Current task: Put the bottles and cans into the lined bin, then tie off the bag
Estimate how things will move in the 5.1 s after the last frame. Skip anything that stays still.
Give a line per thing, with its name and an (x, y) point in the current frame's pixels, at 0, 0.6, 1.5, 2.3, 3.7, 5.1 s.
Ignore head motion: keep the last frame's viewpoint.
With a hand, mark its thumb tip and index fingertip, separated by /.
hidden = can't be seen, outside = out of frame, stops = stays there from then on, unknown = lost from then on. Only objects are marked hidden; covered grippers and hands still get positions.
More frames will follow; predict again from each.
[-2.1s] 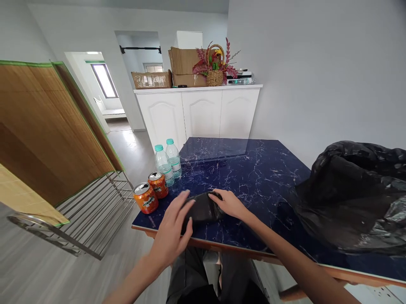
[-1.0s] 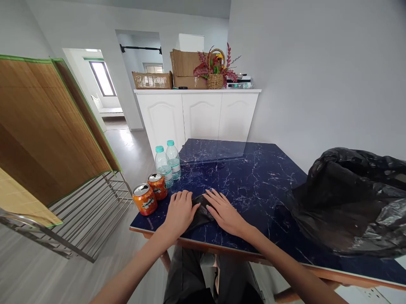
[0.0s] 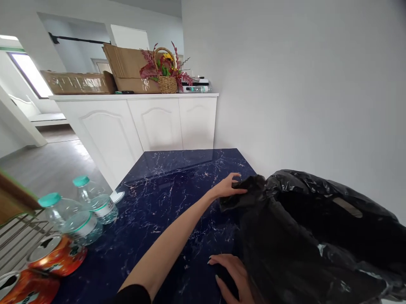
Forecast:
folded black trash bag: (241, 193) (249, 199) (242, 202) stops
mauve plastic bin: (317, 249) (317, 249) (317, 249) (238, 251) (178, 253) (178, 253)
black bin liner bag: (317, 236) (317, 236) (317, 236) (239, 250) outside outside
clear bottle with teal cap: (96, 202) (96, 202) (96, 202) (96, 202) (97, 210) (145, 226)
left hand: (246, 194)/(241, 176) (247, 210)/(248, 195) (130, 293)/(142, 262) (130, 295)/(141, 265) (92, 187)/(92, 182) (160, 222)/(160, 220)
right hand: (220, 277)/(210, 260) (221, 274)/(210, 259) outside/(387, 276) (242, 290)/(256, 250) (213, 284)/(212, 260) (211, 285)/(207, 272)

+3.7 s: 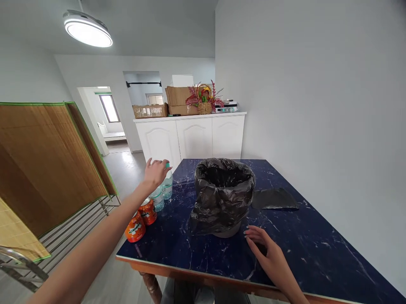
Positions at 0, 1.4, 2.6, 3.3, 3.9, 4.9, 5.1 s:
clear bottle with teal cap: (167, 183) (207, 182) stops
clear bottle with teal cap: (157, 197) (157, 197) (196, 144) (228, 185) hidden hidden hidden
left hand: (172, 164)/(170, 163) (223, 169)/(217, 177) (187, 135)/(185, 123) (238, 178)/(241, 180) (160, 194)/(155, 184) (217, 168)/(212, 155) (178, 178)/(176, 166)
right hand: (248, 238)/(246, 228) (247, 237)/(243, 234) stops

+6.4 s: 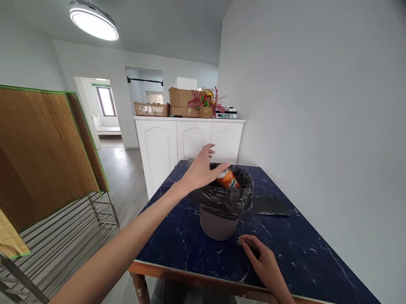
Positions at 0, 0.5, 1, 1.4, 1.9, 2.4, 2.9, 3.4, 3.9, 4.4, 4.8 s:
black bin liner bag: (223, 194) (220, 189) (219, 194) (214, 199) (217, 187) (218, 174) (219, 168) (209, 131) (129, 156) (133, 209) (140, 212)
orange soda can: (227, 179) (220, 188) (220, 188) (220, 188) (220, 188) hidden hidden hidden hidden hidden hidden
left hand: (228, 164)/(215, 147) (197, 170)/(195, 172) unknown
right hand: (243, 241)/(239, 240) (243, 239)/(240, 233) (233, 223)/(238, 199) (246, 221)/(235, 193) (250, 177)/(250, 167) (253, 137)/(254, 131) (261, 122)/(263, 115) (285, 67)/(294, 59) (211, 87)/(216, 82) (194, 161)/(196, 159) (207, 174)/(213, 181)

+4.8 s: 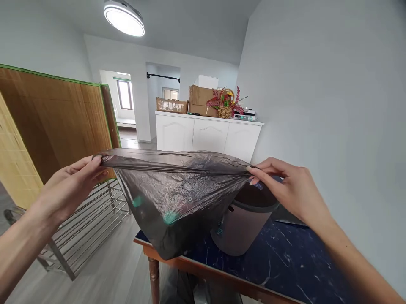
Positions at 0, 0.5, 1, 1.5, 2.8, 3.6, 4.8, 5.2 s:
black bin liner bag: (176, 198) (176, 209) (181, 226) (187, 230) (194, 243) (189, 233) (191, 247) (193, 246)
left hand: (110, 157)/(112, 159) (99, 161)/(110, 163) (102, 166)/(94, 170) (176, 191)/(161, 161) (216, 190)/(205, 202) (183, 169)/(179, 162) (104, 246)/(155, 201) unknown
right hand: (250, 170)/(252, 178) (264, 182)/(271, 195) (259, 173)/(261, 186) (221, 160)/(224, 173) (202, 164)/(205, 165) (223, 177)/(211, 187) (238, 171)/(237, 176) (231, 169)/(232, 174)

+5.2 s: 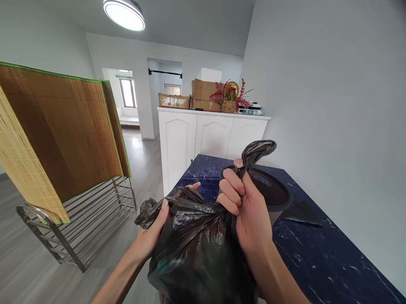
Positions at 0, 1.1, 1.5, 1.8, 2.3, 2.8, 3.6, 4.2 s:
black bin liner bag: (197, 249) (194, 231) (191, 244) (194, 240) (196, 236) (199, 232) (200, 233) (196, 238)
right hand: (239, 163)/(240, 169) (207, 159)/(204, 163) (163, 205)/(169, 195) (176, 176)/(174, 192) (180, 168)/(184, 188) (190, 190)/(203, 203) (215, 174)/(214, 182) (209, 198)/(200, 187)

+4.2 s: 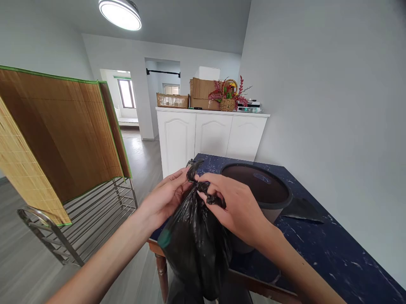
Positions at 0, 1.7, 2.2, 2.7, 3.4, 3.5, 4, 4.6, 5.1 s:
folded black trash bag: (304, 210) (304, 210) (304, 210) (304, 210) (304, 210) (304, 210) (304, 210) (292, 202) (279, 209)
mauve plastic bin: (260, 203) (260, 203) (260, 203) (260, 203) (260, 203) (258, 201) (239, 198) (231, 192) (231, 192)
black bin liner bag: (195, 238) hidden hidden hidden (357, 249) stops
left hand: (197, 172)/(196, 174) (188, 194)/(184, 202) (187, 203)/(183, 210) stops

